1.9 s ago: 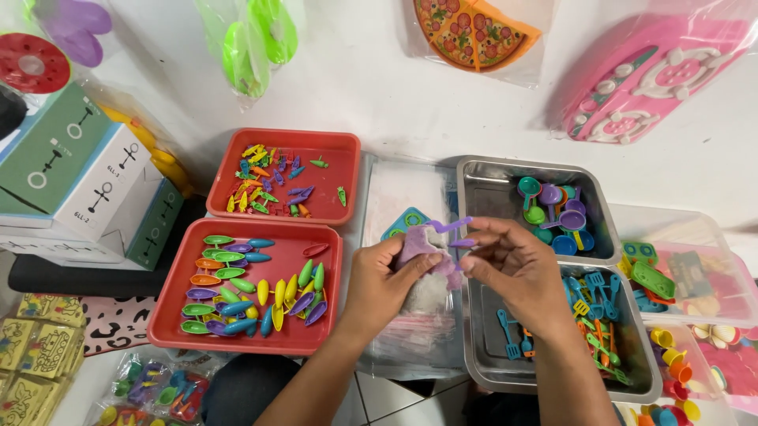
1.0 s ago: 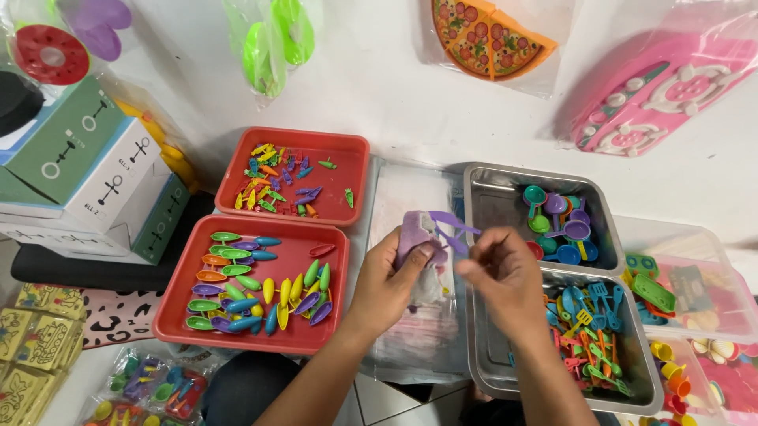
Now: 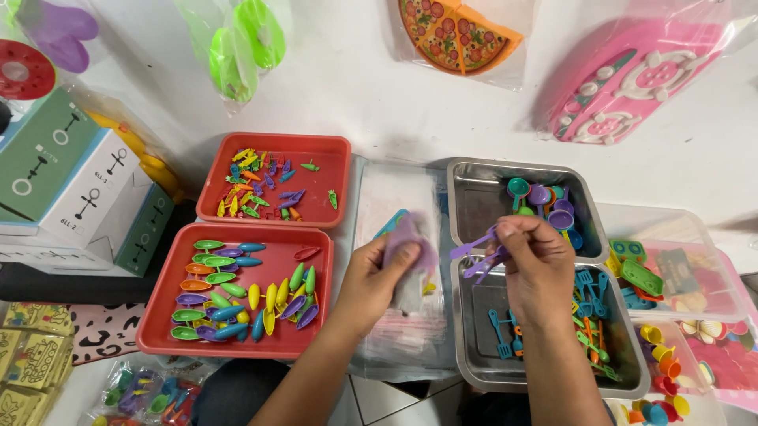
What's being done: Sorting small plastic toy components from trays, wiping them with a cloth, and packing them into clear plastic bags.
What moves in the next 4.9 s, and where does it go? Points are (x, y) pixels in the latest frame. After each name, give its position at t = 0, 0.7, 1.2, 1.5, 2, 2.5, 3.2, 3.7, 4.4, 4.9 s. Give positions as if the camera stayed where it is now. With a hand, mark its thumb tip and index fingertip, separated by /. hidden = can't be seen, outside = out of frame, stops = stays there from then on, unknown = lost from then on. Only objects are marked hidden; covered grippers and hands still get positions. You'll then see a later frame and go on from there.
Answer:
purple and grey wiping cloth: (410, 258) (442, 296) (418, 262) (424, 276) (393, 255) (392, 250) (418, 265) (418, 256) (421, 272) (413, 285)
set of joined purple toy spatulas: (480, 254) (458, 258) (449, 254) (458, 233) (494, 213) hidden hidden hidden hidden hidden
left hand: (414, 248)/(421, 252) (410, 251)/(454, 245) (436, 251)/(419, 281) (442, 263)/(432, 270) (374, 217)/(392, 231) (368, 243)/(385, 221) (399, 247)/(416, 240) (386, 248)/(403, 234) (407, 246)/(406, 254) (424, 276)/(393, 293)
right hand: (503, 227)/(499, 225) (478, 229)/(479, 227) (457, 252)/(458, 244) (461, 246)/(465, 244) (491, 227)/(498, 235) (447, 254)/(454, 224) (461, 267)/(453, 242) (452, 271)/(446, 257) (462, 272)/(470, 266) (442, 292)/(449, 246)

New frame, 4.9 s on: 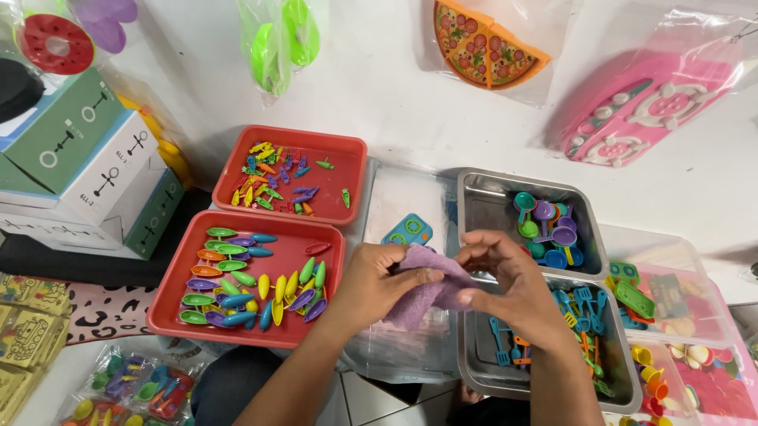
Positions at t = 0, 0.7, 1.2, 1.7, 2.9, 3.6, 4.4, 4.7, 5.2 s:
purple and grey wiping cloth: (426, 284) (444, 295) (482, 236) (494, 237) (443, 244) (452, 249) (475, 231) (462, 249) (464, 257)
small joined purple toy cutlery: (304, 194) (304, 194) (304, 194) (310, 180) hidden hidden (433, 236) (435, 239) (426, 252)
left hand: (440, 275)/(408, 289) (442, 280)/(426, 255) (294, 194)/(281, 189) (291, 185)/(287, 180) (430, 269)/(436, 242) (441, 274)/(437, 258) (432, 256)/(425, 243) (435, 256)/(430, 244) (444, 259)/(427, 240)
right hand: (453, 293)/(462, 248) (453, 298)/(441, 286) (499, 235)/(497, 215) (504, 237)/(500, 218) (458, 270)/(451, 250) (466, 261)/(469, 256) (499, 244)/(477, 221) (455, 258)/(454, 244) (463, 262)/(459, 253)

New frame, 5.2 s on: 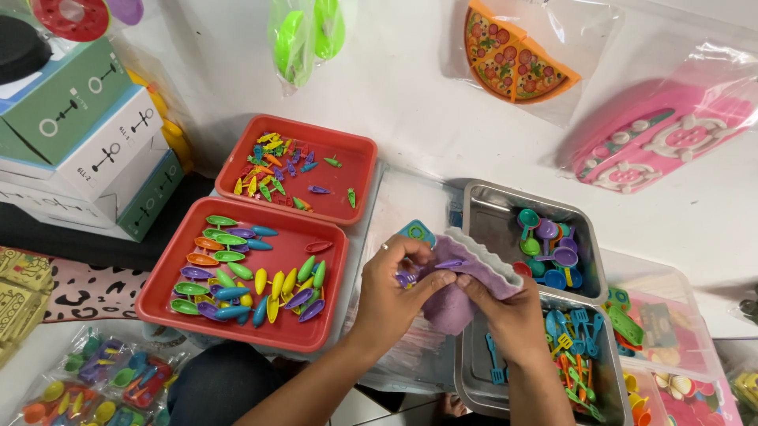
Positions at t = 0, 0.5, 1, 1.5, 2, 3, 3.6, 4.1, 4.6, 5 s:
purple and grey wiping cloth: (468, 278) (475, 273) (478, 268) (467, 271) (500, 258) (465, 286) (491, 252) (459, 243) (468, 260) (470, 283)
small joined purple toy cutlery: (431, 270) (446, 267) (446, 266) (434, 259) (422, 252) (399, 272) (384, 248) hidden hidden hidden
left hand: (450, 280)/(434, 259) (449, 283)/(452, 277) (443, 277)/(448, 267) (440, 272)/(447, 255) (425, 259)/(427, 244) (421, 289)/(423, 255) (300, 257)/(292, 253) (451, 266)/(447, 252) (442, 279)/(453, 248) (452, 279)/(456, 272)
right hand: (465, 283)/(462, 273) (473, 274)/(476, 264) (474, 270)/(478, 261) (455, 287)/(452, 262) (516, 259)/(520, 247) (484, 280)/(475, 264) (519, 244)/(513, 238) (494, 287)/(472, 264) (473, 271)/(476, 252) (477, 272)/(471, 272)

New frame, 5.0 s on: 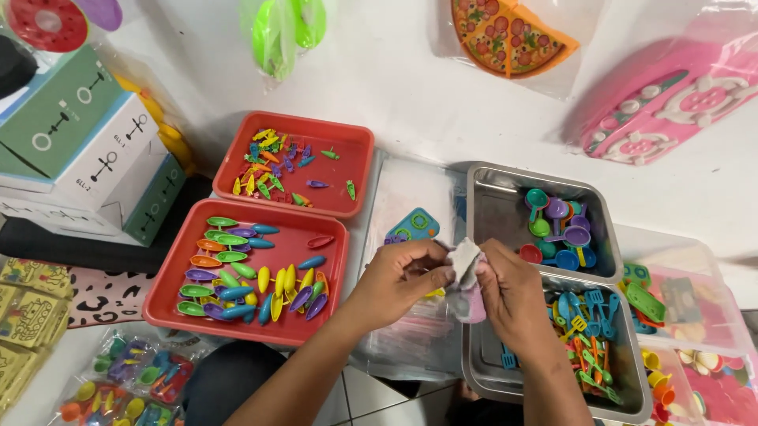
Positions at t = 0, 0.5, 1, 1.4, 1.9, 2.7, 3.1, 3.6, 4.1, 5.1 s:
purple and grey wiping cloth: (467, 279) (464, 271) (470, 274) (489, 242) (473, 270) (465, 266) (460, 264) (500, 243) (519, 231) (469, 175)
joined pair of green toy vegetables: hidden hidden (449, 264) (435, 235) hidden hidden hidden (443, 263) (418, 261) (420, 216)
yellow toy cup: (435, 291) (435, 291) (435, 291) (435, 291) (435, 291) (435, 291) (435, 291) (435, 291) (435, 291) (416, 284)
left hand: (448, 277)/(453, 268) (450, 278)/(456, 258) (443, 279)/(445, 253) (431, 261)/(419, 249) (438, 281)/(451, 238) (430, 256)/(449, 248) (443, 253)/(449, 246) (440, 259)/(440, 246) (427, 266)/(412, 234) (373, 268)/(391, 225)
right hand: (474, 267)/(468, 269) (473, 268)/(470, 271) (478, 272)/(471, 252) (507, 254)/(495, 241) (479, 267)/(473, 244) (450, 266)/(462, 272) (460, 255)/(467, 284) (561, 223)/(509, 217) (549, 233)/(537, 232) (419, 297)/(413, 268)

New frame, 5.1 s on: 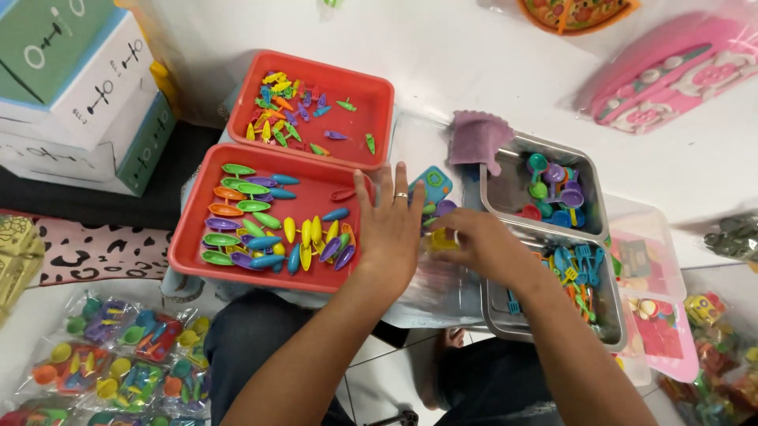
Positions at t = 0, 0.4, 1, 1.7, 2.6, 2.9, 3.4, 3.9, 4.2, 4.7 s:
set of joined purple toy spatulas: hidden hidden (414, 212) (404, 178) (420, 180) stops
blue toy stove with green burners: (431, 186) (431, 186) (431, 186) (431, 186) (431, 186) (431, 186) (431, 186) (431, 186) (420, 177) (420, 175)
clear plastic bag: hidden hidden (425, 255) (425, 255) (456, 240) (471, 198) (523, 208) (460, 213) (443, 213) (416, 207)
yellow toy cup: (443, 240) (442, 229) (441, 217) stops
left hand: (403, 224)/(420, 183) (401, 218)/(417, 180) (384, 223)/(416, 200) (412, 213)/(421, 212) (454, 192)/(470, 150) (479, 218)/(479, 187) (495, 221)/(489, 212) (428, 171)/(431, 167) (418, 167)/(419, 166) (402, 164)/(407, 158)
right hand: (441, 253)/(436, 226) (422, 216)/(424, 199) (430, 247)/(428, 242) (425, 215)/(421, 199) (447, 252)/(444, 236) (485, 216)/(495, 197) (493, 223)/(514, 190) (473, 205)/(488, 169) (434, 178)/(430, 149) (415, 189)/(421, 167)

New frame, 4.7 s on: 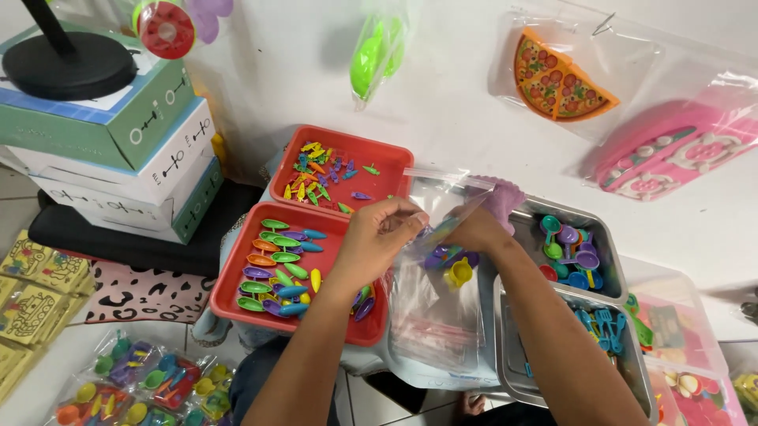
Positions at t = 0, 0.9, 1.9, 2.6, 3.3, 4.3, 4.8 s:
blue toy stove with green burners: (443, 228) (617, 211) (566, 230) (541, 235) (536, 248) (529, 267) (516, 270)
clear plastic bag: (435, 260) (457, 286) (488, 298) (502, 303) (502, 303) (518, 300) (518, 296)
left hand: (424, 222)/(428, 216) (473, 255)/(476, 253) (487, 264)/(489, 261) (502, 271)/(502, 264) (509, 280)/(510, 271) (504, 277)/(503, 272) (511, 276)/(507, 270)
right hand: (437, 242)/(444, 221) (637, 246)/(643, 217) (584, 247)/(598, 223) (568, 240)/(569, 219) (558, 245)/(559, 222) (529, 272)/(532, 243) (526, 277)/(530, 247)

